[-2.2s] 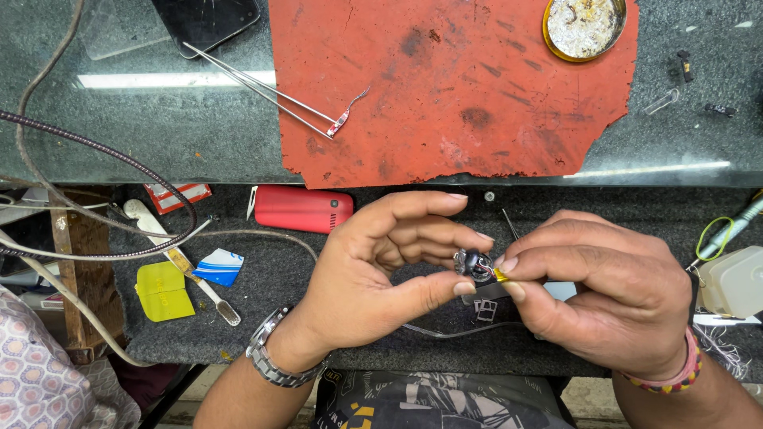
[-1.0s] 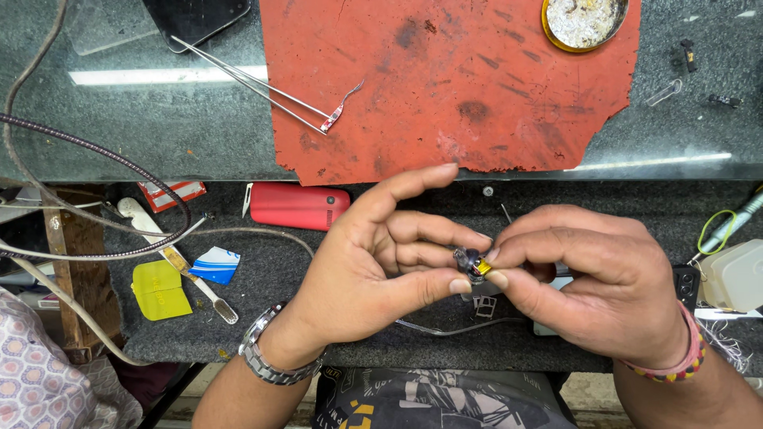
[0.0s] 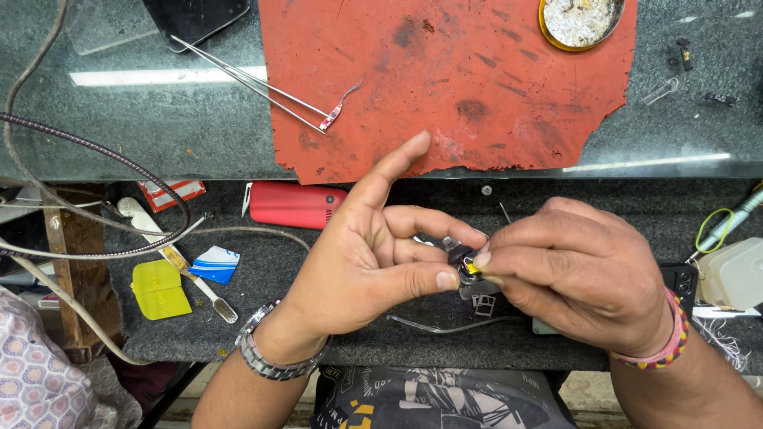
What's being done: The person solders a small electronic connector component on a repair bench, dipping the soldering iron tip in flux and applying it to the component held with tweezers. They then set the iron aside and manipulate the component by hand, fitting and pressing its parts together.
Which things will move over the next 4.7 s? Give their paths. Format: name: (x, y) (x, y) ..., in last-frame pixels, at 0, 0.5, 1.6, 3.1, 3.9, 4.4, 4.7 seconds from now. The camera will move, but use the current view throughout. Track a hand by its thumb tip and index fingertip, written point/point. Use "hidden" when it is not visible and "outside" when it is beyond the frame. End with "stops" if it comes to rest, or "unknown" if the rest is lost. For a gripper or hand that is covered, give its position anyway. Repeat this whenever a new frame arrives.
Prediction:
small black earbud assembly with wired yellow battery: (467, 265) (473, 262) (478, 254) (472, 242) stops
left hand: (445, 272)/(421, 134) (445, 270)/(433, 191) (452, 280)/(447, 243) (447, 266)/(453, 244) stops
right hand: (495, 278)/(488, 261) (482, 278)/(496, 263) (489, 262)/(510, 254) (488, 263)/(497, 254) (482, 259)/(492, 249) (491, 257)/(510, 253) (481, 261)/(502, 258)

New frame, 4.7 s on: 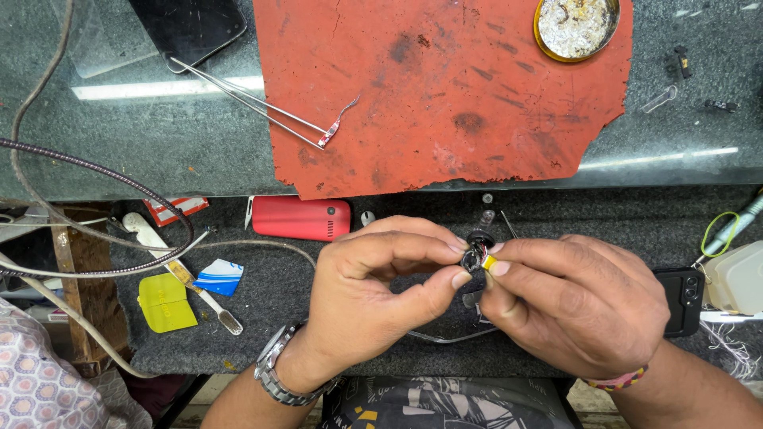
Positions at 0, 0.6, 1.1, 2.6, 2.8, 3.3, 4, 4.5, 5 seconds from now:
left hand: (454, 281)/(456, 257) (453, 278)/(455, 253) (450, 276)/(450, 252) (473, 284)/(459, 263) (474, 285)/(460, 264) (475, 289)/(463, 267) (467, 287)/(456, 265) (455, 287)/(446, 266) (455, 291)/(446, 269)
right hand: (483, 269)/(503, 266) (487, 266)/(491, 254) (478, 264)/(494, 250) (499, 259)/(510, 246) (499, 257)/(512, 247) (497, 255)/(512, 251) (497, 256)/(512, 247) (501, 268)/(507, 258) (503, 274)/(508, 265)

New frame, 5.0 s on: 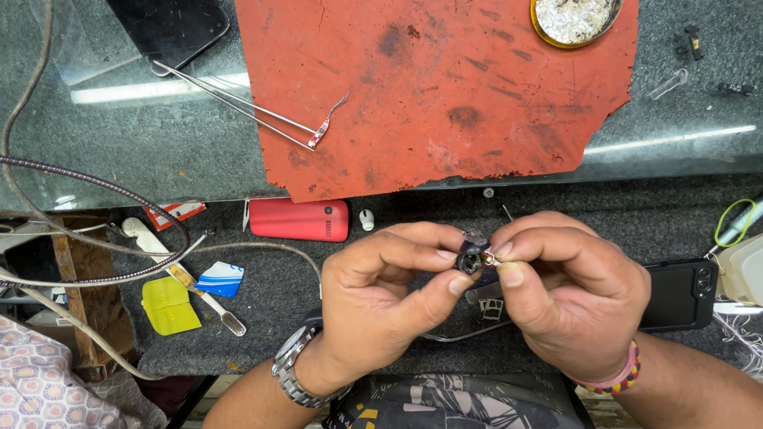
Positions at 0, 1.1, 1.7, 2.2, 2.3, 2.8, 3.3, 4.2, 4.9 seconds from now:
small black earbud assembly with wired yellow battery: (473, 254) (464, 237) (467, 237) (470, 236) (471, 239) (471, 240) (472, 244) (472, 241) (463, 243)
left hand: (457, 285)/(448, 264) (449, 272)/(442, 250) (453, 272)/(447, 248) (456, 271)/(448, 247) (456, 272)/(448, 249) (454, 275)/(445, 252) (455, 276)/(446, 252) (456, 275)/(446, 250) (449, 274)/(440, 251)
right hand: (507, 267)/(511, 257) (476, 247)/(491, 236) (472, 248)/(488, 242) (472, 255)/(485, 242) (473, 256)/(486, 243) (474, 256)/(491, 245) (482, 253)/(501, 240) (482, 246)/(496, 236) (468, 255)/(486, 246)

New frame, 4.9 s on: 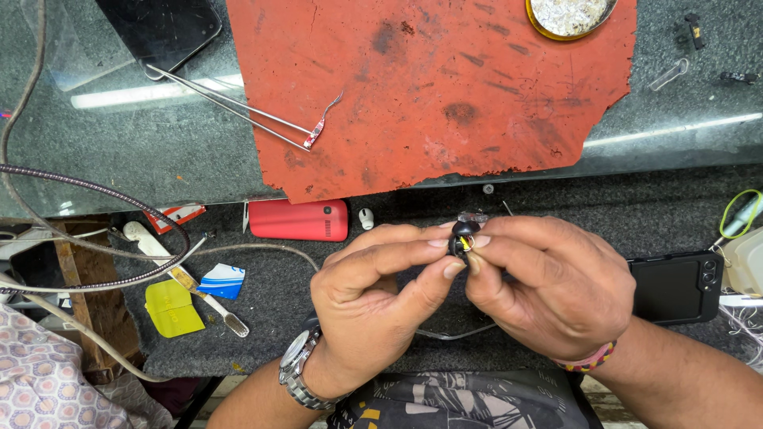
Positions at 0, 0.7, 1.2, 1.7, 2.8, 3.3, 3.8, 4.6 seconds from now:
left hand: (450, 270)/(440, 246) (444, 271)/(437, 246) (449, 275)/(439, 252) (451, 283)/(438, 263) (445, 260)/(433, 233) (452, 262)/(440, 238) (444, 253)/(445, 227) (458, 260)/(446, 240)
right hand: (468, 250)/(486, 241) (466, 259)/(473, 246) (467, 266)/(477, 253) (467, 275)/(482, 262) (472, 257)/(506, 215) (491, 242)/(507, 213) (495, 231)/(506, 206) (485, 249)/(510, 205)

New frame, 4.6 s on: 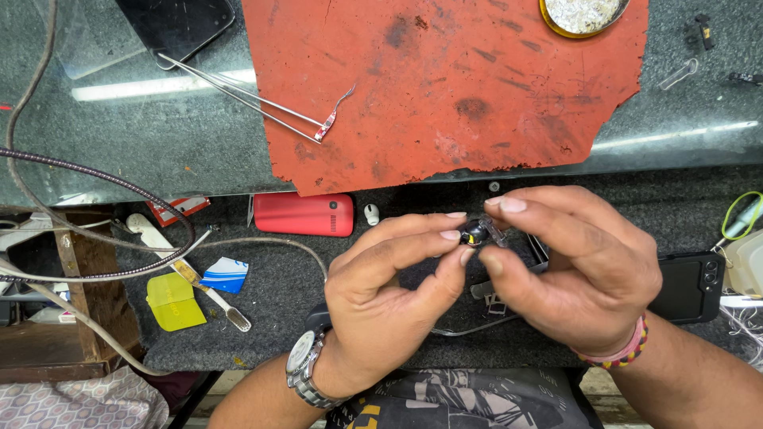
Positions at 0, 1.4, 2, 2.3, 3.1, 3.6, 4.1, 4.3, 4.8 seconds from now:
left hand: (462, 257)/(451, 237) (467, 257)/(454, 220) (466, 259)/(455, 231) (467, 262)/(455, 234) (460, 253)/(451, 228) (462, 254)/(452, 228) (458, 253)/(449, 226) stops
right hand: (489, 246)/(515, 203) (495, 243)/(507, 194) (497, 252)/(504, 201) (501, 243)/(510, 205) (486, 237)/(498, 214) (483, 236)/(494, 215) (494, 230)/(507, 223) (499, 232)/(507, 224) (490, 240)/(505, 224)

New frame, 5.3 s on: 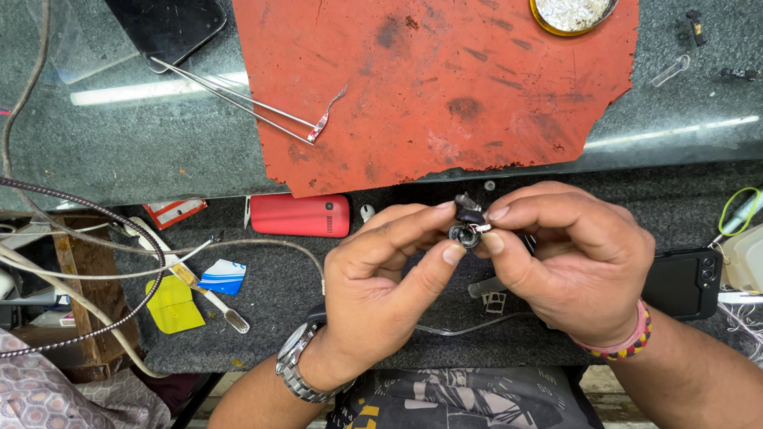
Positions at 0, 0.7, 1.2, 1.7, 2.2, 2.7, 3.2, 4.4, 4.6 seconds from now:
right hand: (495, 234)/(507, 215) (506, 235)/(507, 217) (495, 242)/(509, 230) (494, 231)/(499, 216) (496, 243)/(487, 236) (507, 266)/(484, 239) (513, 264)/(485, 239) (491, 220)/(504, 210) (491, 219)/(502, 212)

